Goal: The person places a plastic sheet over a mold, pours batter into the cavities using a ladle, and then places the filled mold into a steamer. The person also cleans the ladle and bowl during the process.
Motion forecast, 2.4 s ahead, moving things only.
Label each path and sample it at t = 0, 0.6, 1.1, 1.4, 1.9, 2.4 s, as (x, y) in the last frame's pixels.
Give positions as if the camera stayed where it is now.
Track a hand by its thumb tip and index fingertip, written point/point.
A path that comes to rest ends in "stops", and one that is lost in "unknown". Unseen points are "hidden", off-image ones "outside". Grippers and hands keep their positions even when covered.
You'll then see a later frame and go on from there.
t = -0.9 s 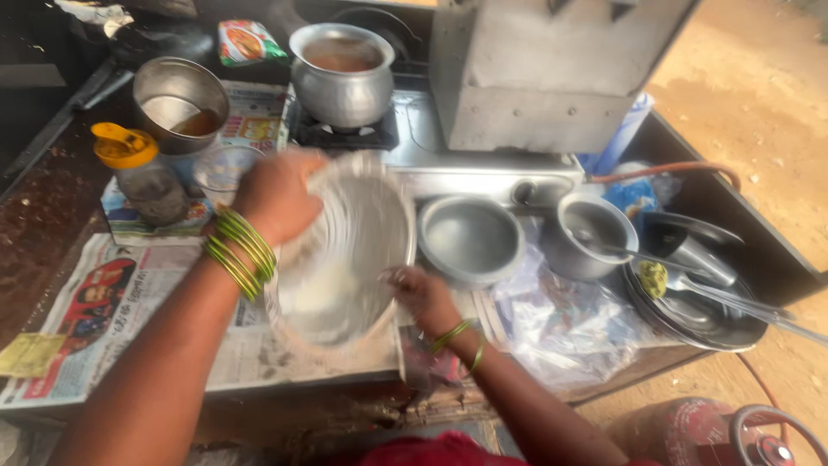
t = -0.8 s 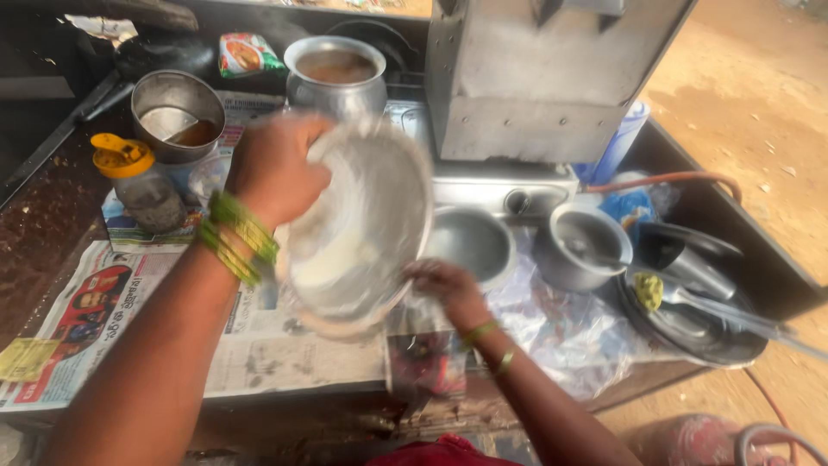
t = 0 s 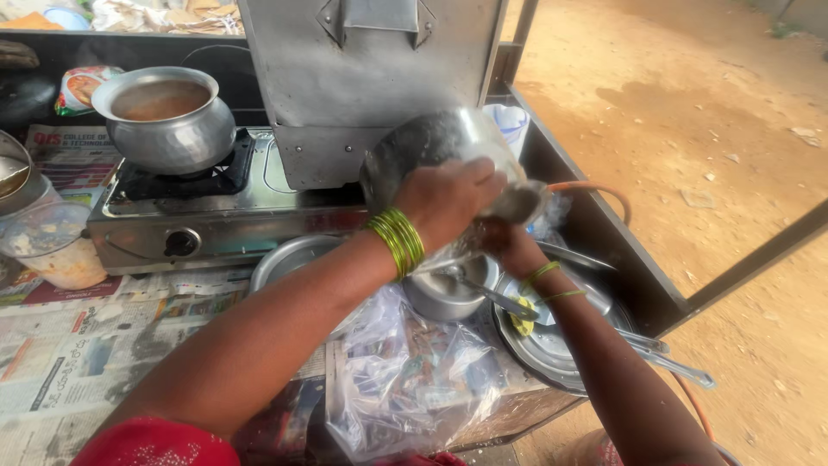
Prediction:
large steel pot: (442, 179) (471, 212) (486, 211) (481, 198) (454, 162) (256, 138)
left hand: (487, 190)/(499, 185) (529, 239)/(535, 239) (553, 244)/(560, 242) (553, 230)/(559, 218) (501, 167)/(514, 165) (137, 176)/(102, 121)
right hand: (482, 246)/(477, 226) (453, 160)/(454, 156) (496, 189)/(502, 191) (486, 231)/(480, 210) (473, 262)/(468, 253) (465, 249)/(459, 248)

